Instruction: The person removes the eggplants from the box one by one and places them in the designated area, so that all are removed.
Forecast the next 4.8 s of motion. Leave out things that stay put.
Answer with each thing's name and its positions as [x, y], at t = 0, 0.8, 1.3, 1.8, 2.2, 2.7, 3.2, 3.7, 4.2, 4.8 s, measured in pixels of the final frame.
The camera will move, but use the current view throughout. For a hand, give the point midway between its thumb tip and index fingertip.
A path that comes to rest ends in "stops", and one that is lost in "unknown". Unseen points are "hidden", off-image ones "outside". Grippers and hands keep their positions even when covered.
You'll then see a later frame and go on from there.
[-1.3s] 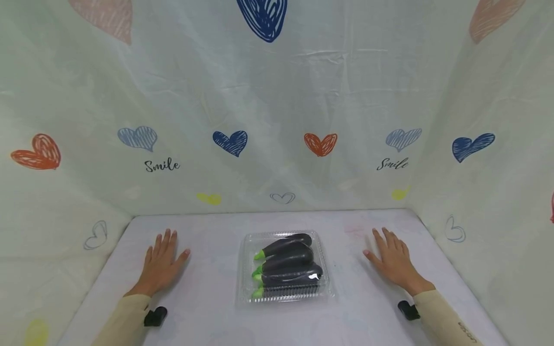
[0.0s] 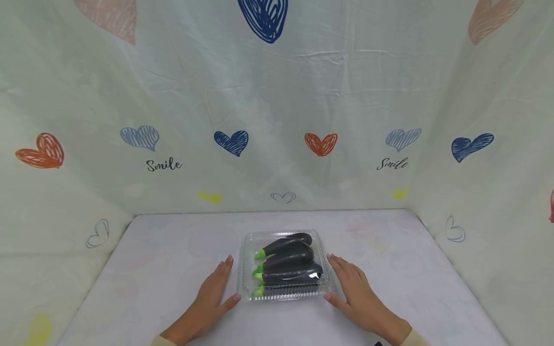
left hand: [233, 278] [248, 288] [248, 285] [249, 284] [250, 283] [250, 284] [247, 283] stops

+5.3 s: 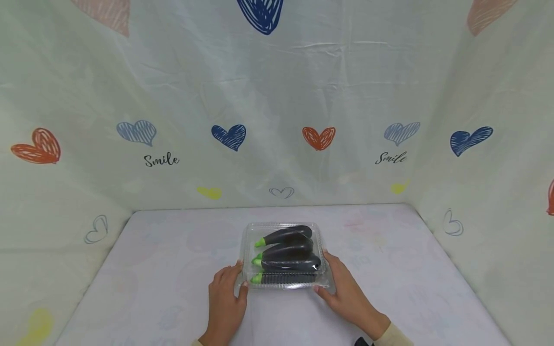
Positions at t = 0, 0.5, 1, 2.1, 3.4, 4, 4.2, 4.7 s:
right hand: [318, 271] [317, 270] [317, 269] [316, 266] [318, 268] [324, 269] [325, 268] [329, 268]

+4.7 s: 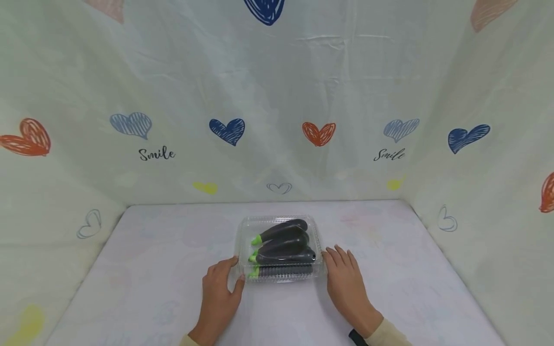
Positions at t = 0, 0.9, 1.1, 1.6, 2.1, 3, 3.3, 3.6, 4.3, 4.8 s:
left hand: [238, 271] [235, 257] [235, 253] [233, 241] [233, 256] [233, 263] [233, 265] [234, 267] [236, 277] [237, 279]
right hand: [327, 264] [325, 251] [326, 248] [326, 242] [324, 231] [318, 221] [317, 221] [318, 221] [315, 227] [315, 233]

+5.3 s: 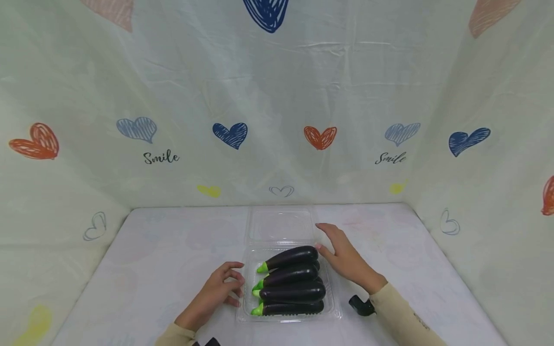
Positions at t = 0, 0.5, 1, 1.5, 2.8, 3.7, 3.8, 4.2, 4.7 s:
dark purple eggplant with green stem: [289, 257] [289, 257] [288, 260] [288, 260] [292, 257] [309, 241] [313, 239] [326, 230] [339, 223]
right hand: [314, 237] [298, 254] [296, 257] [298, 254] [302, 255] [323, 240] [327, 238] [342, 231] [354, 225]

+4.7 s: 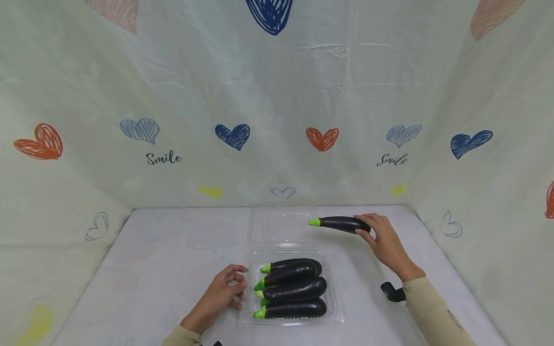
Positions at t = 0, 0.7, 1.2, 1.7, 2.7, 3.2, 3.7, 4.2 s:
dark purple eggplant with green stem: [341, 224] [348, 220] [353, 220] [347, 220] stops
right hand: [355, 227] [362, 222] [366, 222] [361, 222] [345, 234] [313, 260] [300, 283] [301, 296]

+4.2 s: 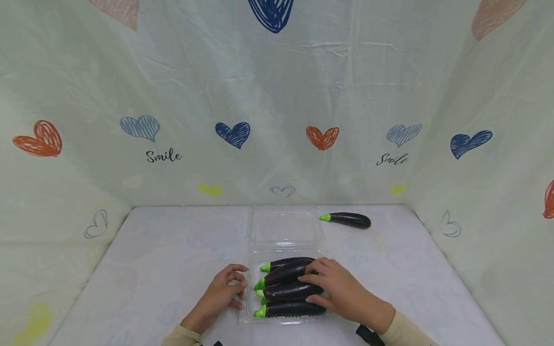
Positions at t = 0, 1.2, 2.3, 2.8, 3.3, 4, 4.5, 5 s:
dark purple eggplant with green stem: [293, 289] [294, 283] [344, 241] [357, 237] [355, 235] [349, 234] [348, 230] [349, 228]
right hand: [300, 294] [306, 288] [353, 247] [367, 242] [365, 240] [357, 238] stops

